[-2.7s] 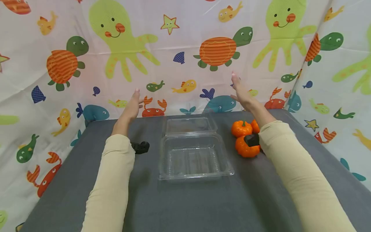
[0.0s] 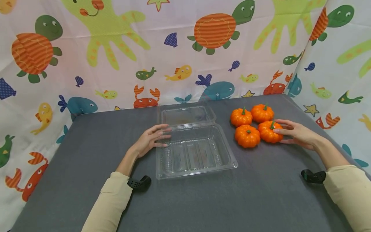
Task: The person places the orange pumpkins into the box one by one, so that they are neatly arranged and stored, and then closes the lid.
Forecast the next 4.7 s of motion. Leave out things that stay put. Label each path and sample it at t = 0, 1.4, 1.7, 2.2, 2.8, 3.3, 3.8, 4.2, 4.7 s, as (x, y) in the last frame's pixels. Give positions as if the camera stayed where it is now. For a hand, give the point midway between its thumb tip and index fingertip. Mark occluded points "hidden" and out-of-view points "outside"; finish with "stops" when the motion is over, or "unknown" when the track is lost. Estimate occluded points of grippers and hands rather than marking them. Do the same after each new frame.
small orange pumpkin: (270, 131) (266, 111) (255, 106) (232, 106) (212, 111) (197, 118) (182, 130) (178, 136) (176, 141)
right hand: (275, 126) (272, 105) (260, 104) (237, 105) (216, 108) (201, 115) (186, 127) (180, 132) (180, 137)

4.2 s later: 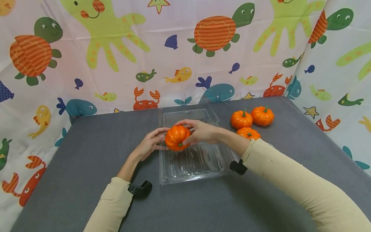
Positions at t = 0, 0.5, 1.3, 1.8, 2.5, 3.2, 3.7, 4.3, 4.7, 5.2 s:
right hand: (181, 135) (180, 139) (183, 139) (185, 137) (197, 122) (226, 107) (249, 103) (269, 107) (263, 116) (255, 122)

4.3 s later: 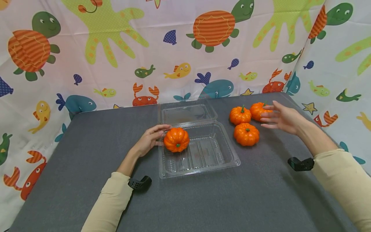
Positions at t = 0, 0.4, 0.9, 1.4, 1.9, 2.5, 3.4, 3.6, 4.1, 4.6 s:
small orange pumpkin: (246, 135) (246, 135) (246, 135) (246, 138) (248, 142) (251, 143) (254, 120) (251, 119) (237, 120) (227, 123)
right hand: (267, 103) (261, 112) (254, 118) (252, 128) (252, 135) (254, 137) (260, 116) (256, 115) (243, 116) (233, 120)

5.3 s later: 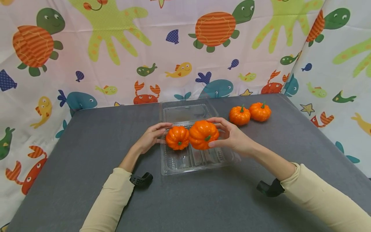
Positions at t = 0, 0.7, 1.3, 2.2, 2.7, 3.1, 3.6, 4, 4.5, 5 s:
small orange pumpkin: (203, 135) (183, 152) (183, 155) stops
right hand: (209, 132) (188, 148) (187, 151) (186, 153) (190, 147) (202, 129) (220, 111) (231, 105) (244, 99) (254, 95)

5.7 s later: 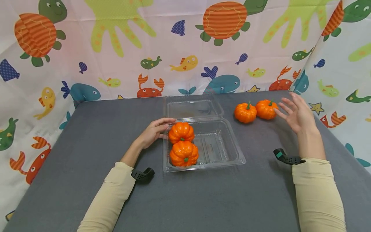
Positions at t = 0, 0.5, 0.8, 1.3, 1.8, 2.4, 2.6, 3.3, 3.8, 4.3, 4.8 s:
small orange pumpkin: (267, 110) (267, 110) (267, 110) (267, 110) (267, 109) (269, 110) (272, 107) (276, 99) (258, 102) (236, 110) (218, 119)
right hand: (290, 93) (285, 101) (282, 102) (277, 102) (274, 105) (273, 106) (276, 103) (280, 95) (263, 98) (240, 106) (223, 114)

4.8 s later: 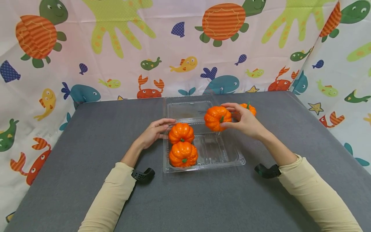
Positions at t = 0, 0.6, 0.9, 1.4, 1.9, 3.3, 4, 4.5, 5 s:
small orange pumpkin: (218, 119) (208, 128) (207, 130) stops
right hand: (222, 115) (211, 125) (210, 127) (210, 131) (211, 130) (213, 127) (225, 110) (246, 96) (259, 95)

